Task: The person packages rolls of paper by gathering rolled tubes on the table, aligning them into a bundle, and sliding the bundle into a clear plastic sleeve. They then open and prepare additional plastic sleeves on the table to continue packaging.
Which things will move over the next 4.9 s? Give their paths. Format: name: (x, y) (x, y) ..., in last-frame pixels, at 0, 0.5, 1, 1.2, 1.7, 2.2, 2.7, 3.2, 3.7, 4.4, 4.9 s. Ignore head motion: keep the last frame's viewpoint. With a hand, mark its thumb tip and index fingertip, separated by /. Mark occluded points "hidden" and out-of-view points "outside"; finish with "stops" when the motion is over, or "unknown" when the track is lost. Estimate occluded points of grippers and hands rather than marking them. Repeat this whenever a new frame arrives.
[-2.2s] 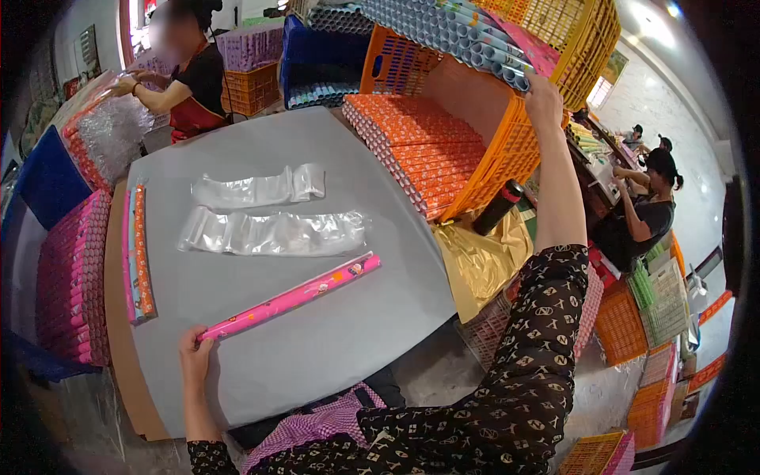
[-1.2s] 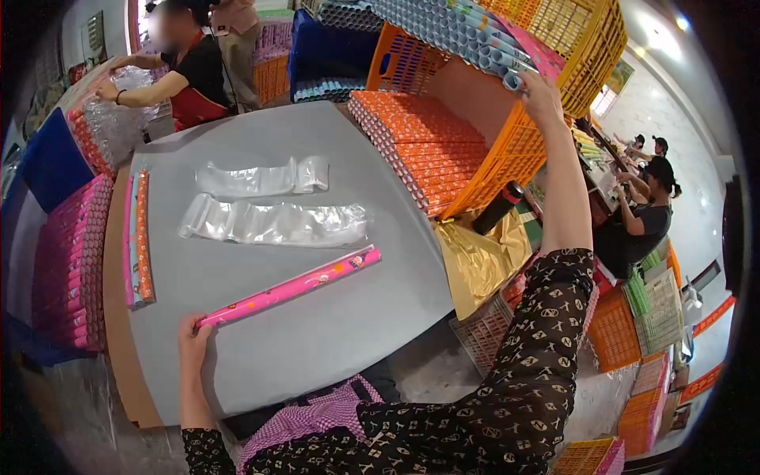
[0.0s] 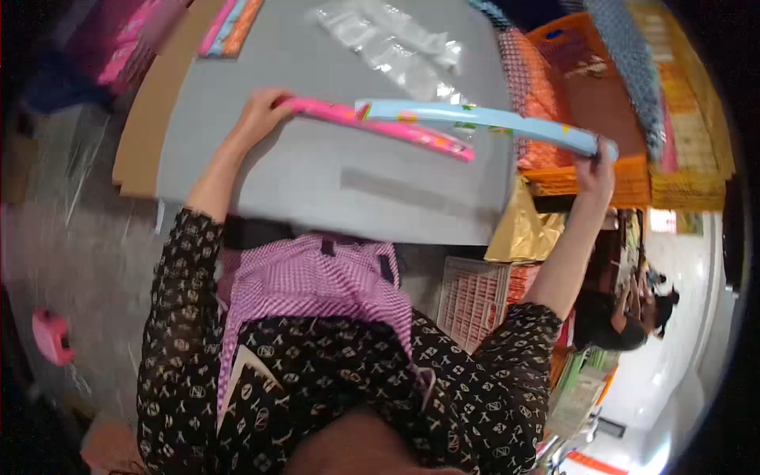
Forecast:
pink wrapping paper roll: (382, 125) (378, 122) (372, 121) (374, 121) (371, 125) (381, 124) (390, 125) (380, 124) (357, 120) (365, 122) (379, 120)
light blue wrapping paper roll: (493, 119) (385, 153) (390, 145) (390, 144) (378, 142) (376, 143) (384, 141) (376, 138) (355, 134) (364, 135) (376, 134)
left hand: (292, 106)/(292, 98) (289, 106)/(289, 96) (288, 107)/(293, 97) (284, 110)/(294, 95) (292, 131)/(298, 104) (295, 129)/(304, 104) (290, 124)/(298, 102) (292, 125)/(299, 103) (288, 125)/(296, 103) (280, 118)/(285, 89) (302, 132)/(304, 95)
right hand: (599, 141)/(596, 136) (476, 174)/(470, 171) (475, 166)/(467, 163) (474, 161)/(467, 159) (471, 155)/(464, 158) (462, 149)/(452, 165) (458, 165)/(462, 175) (454, 160)/(463, 128) (427, 160)/(423, 114) (384, 149)/(379, 116) (383, 144)/(380, 116)

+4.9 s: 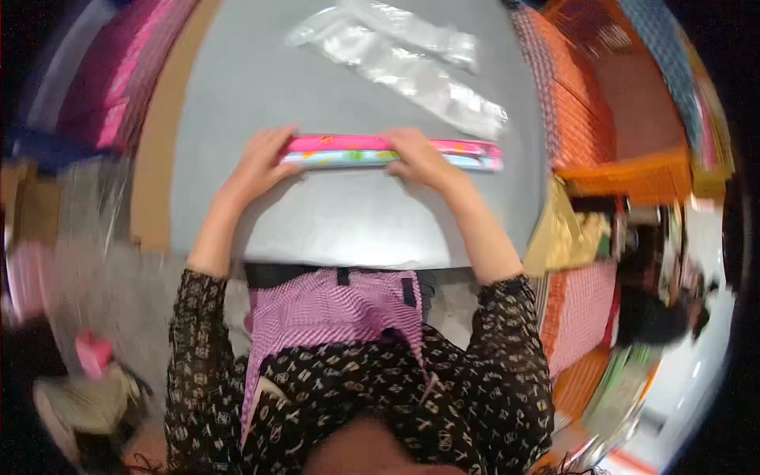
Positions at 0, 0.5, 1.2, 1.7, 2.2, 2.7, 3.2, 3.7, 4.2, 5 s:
pink wrapping paper roll: (380, 142) (410, 146) (409, 151) (408, 153) (406, 145) (387, 144) (385, 148) (382, 149) (394, 149) (401, 153)
light blue wrapping paper roll: (380, 157) (407, 160) (408, 167) (407, 169) (406, 162) (389, 162) (387, 164) (382, 164) (390, 163) (399, 169)
orange wrapping paper roll: hidden hidden hidden (575, 82) (594, 97) (509, 158) (416, 192) (395, 186) stops
left hand: (297, 168)/(294, 128) (293, 166)/(296, 138) (300, 166)/(297, 137) (307, 166)/(295, 138) (300, 169)/(295, 137) (296, 167)/(298, 137) (301, 170)/(301, 142) (303, 182)/(303, 144) (300, 191)/(304, 143) (304, 193)/(307, 147)
right hand: (391, 166)/(382, 136) (393, 175)/(391, 138) (562, 82)/(567, 75) (565, 87)/(566, 77) (598, 114)/(603, 102) (615, 287)/(617, 264) (534, 228)/(525, 216) (511, 202)/(500, 192) (502, 194)/(492, 185) (492, 187)/(492, 185)

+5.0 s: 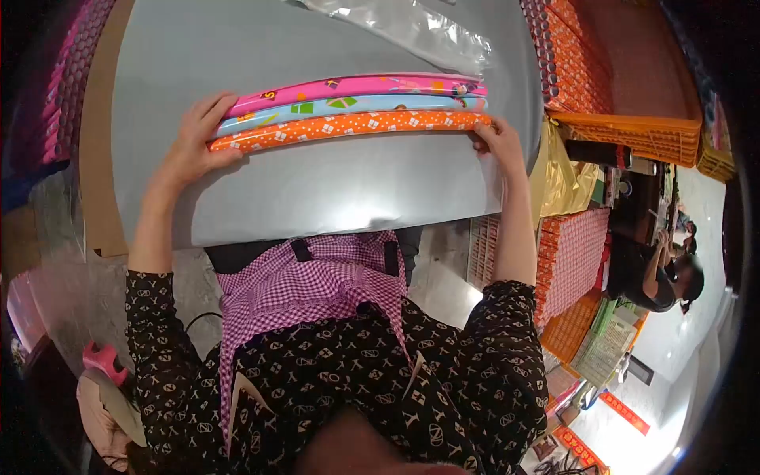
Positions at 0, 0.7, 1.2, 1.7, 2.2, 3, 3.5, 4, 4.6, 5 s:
pink wrapping paper roll: (354, 87) (345, 103) (328, 105) (362, 100) (390, 98) (418, 101) (418, 102) (388, 99) (388, 100) (409, 103)
light blue wrapping paper roll: (353, 106) (359, 120) (357, 122) (367, 120) (387, 119) (414, 121) (415, 121) (383, 119) (386, 119) (406, 122)
orange wrapping paper roll: (353, 125) (340, 143) (317, 140) (371, 142) (384, 143) (411, 140) (411, 141) (377, 139) (383, 140) (402, 142)
clear plastic sleeve: (404, 21) (404, 21) (404, 21) (404, 21) (404, 21) (404, 21) outside outside outside outside
left hand: (237, 153)/(233, 97) (237, 164)/(236, 109) (144, 144)/(171, 104) (230, 108)/(227, 95) (249, 110)/(243, 96) (471, 46)/(463, 37) (472, 35)/(459, 34) (468, 59)/(461, 56) (478, 37)/(464, 48) (462, 2)/(444, 5)
right hand: (475, 123)/(475, 120) (282, 173)/(258, 102) (281, 156)/(259, 102) (272, 157)/(263, 92) (263, 159)/(263, 95) (270, 133)/(263, 96) (270, 133)/(257, 109) (257, 129)/(252, 116) (272, 141)/(252, 119) (271, 132)/(264, 98)

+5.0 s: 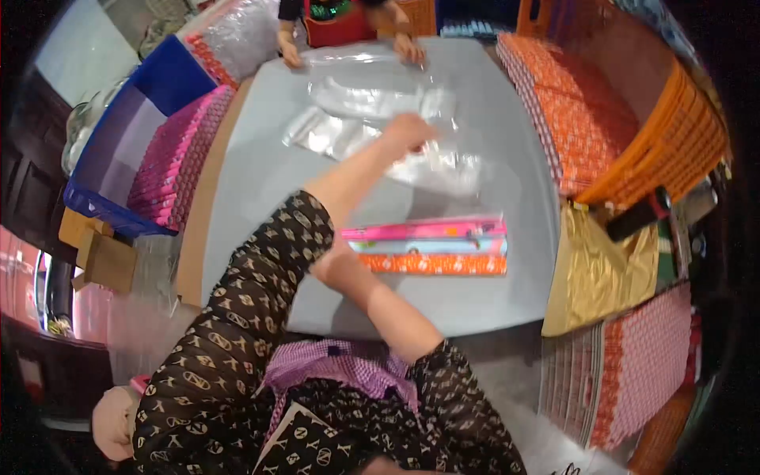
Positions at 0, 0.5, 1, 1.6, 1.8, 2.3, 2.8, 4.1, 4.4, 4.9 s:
pink wrapping paper roll: (404, 232) (398, 231) (400, 231) (383, 232) (385, 231) (391, 231) (387, 232) (366, 233) stops
light blue wrapping paper roll: (404, 247) (397, 246) (399, 247) (384, 246) (385, 247) (391, 246) (387, 247) (368, 246) stops
orange wrapping paper roll: (401, 264) (394, 264) (395, 263) (383, 262) (384, 264) (388, 264) (386, 264) (372, 263) stops
clear plastic sleeve: (380, 142) (379, 144) (394, 135) (384, 96) (404, 100) (427, 95) (410, 79) (239, 233) (253, 230) (258, 225)
left hand: (435, 132)/(425, 140) (401, 105)/(393, 110) (409, 91)/(405, 98) (333, 66)/(330, 77) (394, 74)/(390, 82) (409, 75)/(403, 92) (351, 79)/(343, 85) (282, 218)/(276, 221) (295, 222)/(295, 221) (293, 218)/(294, 220)
right hand: (302, 253)/(296, 231) (305, 267)/(308, 237) (304, 264)/(309, 239) (305, 264)/(306, 233) (306, 265)/(307, 237) (304, 266)/(307, 235) (305, 266)/(307, 234) (304, 265)/(298, 228) stops

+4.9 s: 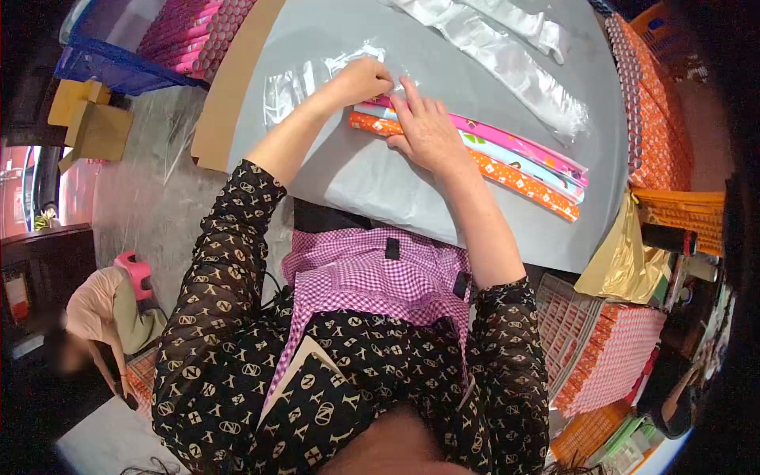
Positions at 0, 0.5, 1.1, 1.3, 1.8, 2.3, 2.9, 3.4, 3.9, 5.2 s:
clear plastic sleeve: (315, 81) (298, 76) (331, 32) (327, 31) (332, 30) (313, 28) (324, 38) (314, 46) (298, 60) (264, 94)
left hand: (390, 84)/(385, 85) (346, 66)/(343, 59) (398, 78)/(390, 65) (383, 74)/(379, 69) (384, 65)/(375, 70) (314, 49)/(312, 44) (345, 87)/(341, 84) (346, 96)/(346, 92) (347, 104)/(346, 95) (343, 113)/(357, 79)
right hand: (392, 139)/(399, 96) (392, 141)/(399, 99) (393, 144)/(399, 100) (392, 143)/(398, 99) (394, 143)/(398, 100) (393, 141)/(399, 95) (391, 130)/(392, 96) (392, 125)/(391, 94) (393, 123)/(393, 94) (383, 119)/(388, 96)

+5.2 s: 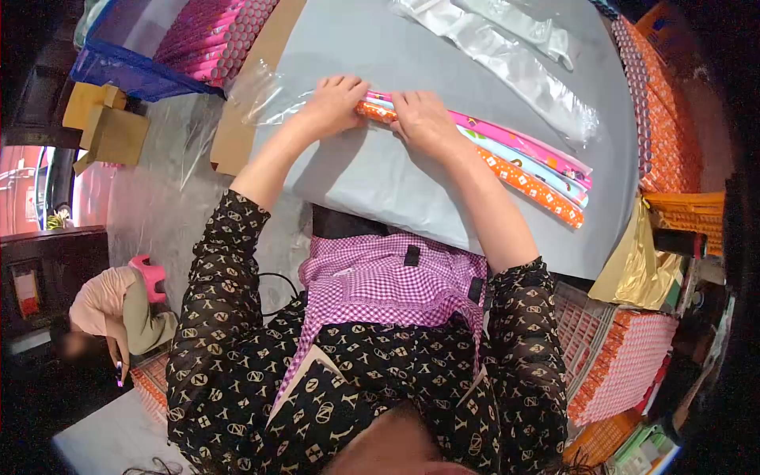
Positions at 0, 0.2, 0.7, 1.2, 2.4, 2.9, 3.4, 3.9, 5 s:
pink wrapping paper roll: (487, 129) (489, 130) (487, 131) (487, 131) (492, 148) (483, 145) (485, 149) (488, 154) (474, 133)
light blue wrapping paper roll: (483, 144) (485, 144) (484, 145) (484, 144) (484, 158) (477, 157) (480, 161) (483, 165) (468, 143)
orange wrapping paper roll: (486, 159) (487, 158) (485, 161) (485, 161) (478, 170) (470, 168) (472, 172) (476, 177) (457, 154)
clear plastic sleeve: (279, 100) (276, 104) (269, 108) (287, 115) (307, 120) (318, 112) (306, 113) (321, 120) (350, 92)
left hand: (354, 119)/(368, 87) (363, 123)/(372, 92) (360, 132)/(373, 82) (384, 129)/(391, 86) (408, 164)/(428, 103) (418, 172)/(444, 109) (388, 151)/(402, 112) (416, 172)/(431, 130) (306, 93)/(298, 75)
right hand: (393, 124)/(397, 102) (394, 128)/(398, 106) (393, 127)/(394, 102) (396, 129)/(398, 106) (509, 189)/(513, 147) (506, 193)/(513, 150) (510, 197)/(514, 157) (509, 199)/(514, 158) (505, 185)/(512, 151)

